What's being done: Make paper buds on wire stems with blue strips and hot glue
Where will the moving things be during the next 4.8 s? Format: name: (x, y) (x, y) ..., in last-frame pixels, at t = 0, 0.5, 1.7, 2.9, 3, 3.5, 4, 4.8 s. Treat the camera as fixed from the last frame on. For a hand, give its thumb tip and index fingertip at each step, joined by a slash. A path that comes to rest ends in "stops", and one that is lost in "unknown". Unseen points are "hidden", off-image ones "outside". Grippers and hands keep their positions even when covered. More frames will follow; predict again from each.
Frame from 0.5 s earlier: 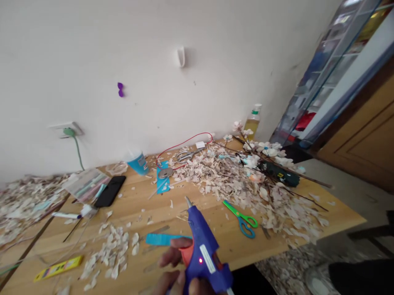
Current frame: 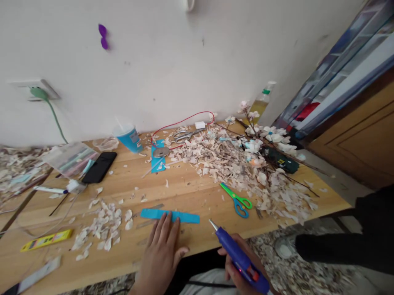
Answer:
purple hot glue gun: (239, 258) (237, 253) (236, 225) (203, 188) (203, 187) (203, 187) (209, 191) (205, 211)
long narrow blue paper strip: (171, 216) (199, 219) (198, 215) stops
left hand: (183, 246)/(180, 219) (198, 241)/(206, 230) (198, 214)/(200, 212) (192, 201)/(195, 189) (191, 201)/(195, 189) (191, 201)/(195, 189) (186, 192)/(189, 186) (184, 197)/(186, 197)
right hand: (224, 260)/(220, 249) (224, 255)/(221, 248) (226, 229)/(224, 226) (202, 193)/(203, 196) (202, 194)/(203, 196) (202, 193)/(204, 198) (208, 198)/(208, 201) (204, 221)/(204, 220)

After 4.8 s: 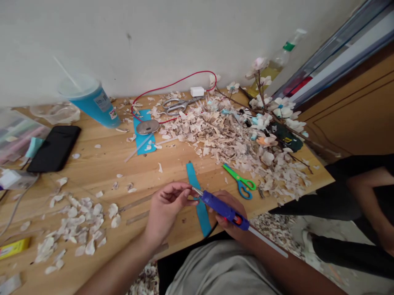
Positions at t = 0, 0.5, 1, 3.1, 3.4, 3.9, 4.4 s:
purple hot glue gun: (223, 210) (221, 210) (219, 209) (233, 199) (232, 194) (231, 197) (230, 197)
left hand: (190, 191)/(191, 189) (191, 191)/(190, 189) (189, 188)/(189, 189) (194, 273)/(190, 261) (205, 182)/(197, 178) (209, 178)/(205, 177) (209, 179)/(205, 178)
right hand: (215, 215)/(211, 210) (211, 217)/(209, 207) (210, 215)/(208, 207) (225, 206)/(218, 200) (227, 200)/(219, 196) (226, 203)/(217, 199) (224, 204)/(217, 199)

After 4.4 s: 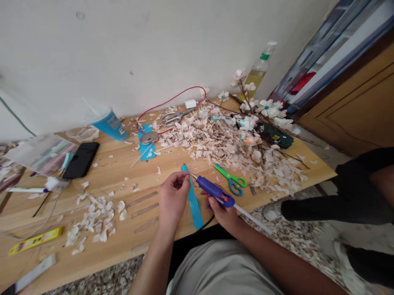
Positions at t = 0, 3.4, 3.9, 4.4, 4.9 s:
purple hot glue gun: (214, 191) (205, 183) (197, 175) stops
right hand: (208, 197)/(204, 193) (201, 187)/(206, 192) (193, 176)/(196, 181) stops

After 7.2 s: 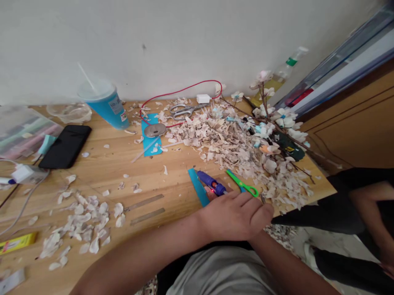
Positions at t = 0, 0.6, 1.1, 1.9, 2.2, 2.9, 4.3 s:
left hand: (263, 218)/(266, 210) (258, 211)/(255, 208) (256, 211)/(251, 208) (185, 192)/(194, 180) (185, 191)/(194, 180) (187, 191)/(195, 180) (188, 189)/(195, 179)

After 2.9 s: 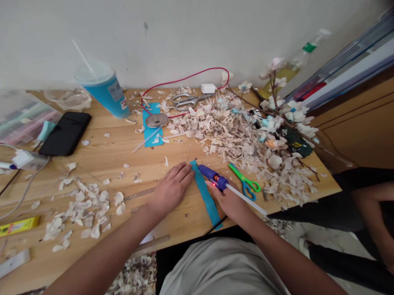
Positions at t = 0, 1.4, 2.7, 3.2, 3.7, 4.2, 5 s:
left hand: (187, 182)/(195, 172) (188, 181)/(196, 171) (186, 167)/(193, 163) (199, 158)/(199, 160) (200, 159)/(198, 159) (194, 145)/(196, 145) (188, 186)/(198, 175)
right hand: (209, 181)/(209, 179) (208, 182)/(207, 181) (210, 188)/(213, 187) (211, 188)/(214, 188) (212, 188)/(215, 189) (211, 188)/(215, 189) (211, 184)/(213, 186)

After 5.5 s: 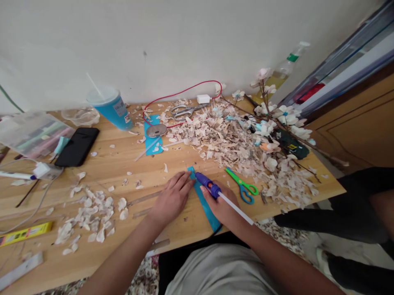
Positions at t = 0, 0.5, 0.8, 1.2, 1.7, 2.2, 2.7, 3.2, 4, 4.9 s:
purple hot glue gun: (207, 184) (209, 185) (208, 185) (209, 185) (210, 188) (210, 188) (210, 191) (212, 195) (213, 198) (216, 204)
left hand: (187, 191)/(195, 180) (187, 191)/(194, 182) (187, 191)/(194, 182) (188, 191)/(195, 182) (188, 191)/(195, 182) (188, 191)/(195, 182) (187, 191)/(195, 182) (187, 191)/(195, 182) (187, 192)/(195, 184) (189, 196)/(197, 190)
right hand: (203, 187)/(206, 191) (204, 189)/(207, 191) (203, 189)/(209, 192) (204, 189)/(209, 191) (206, 192)/(210, 195) (206, 193)/(209, 194) (206, 195)/(210, 198) (209, 199)/(210, 200) (210, 202)/(211, 202) (212, 209)/(216, 212)

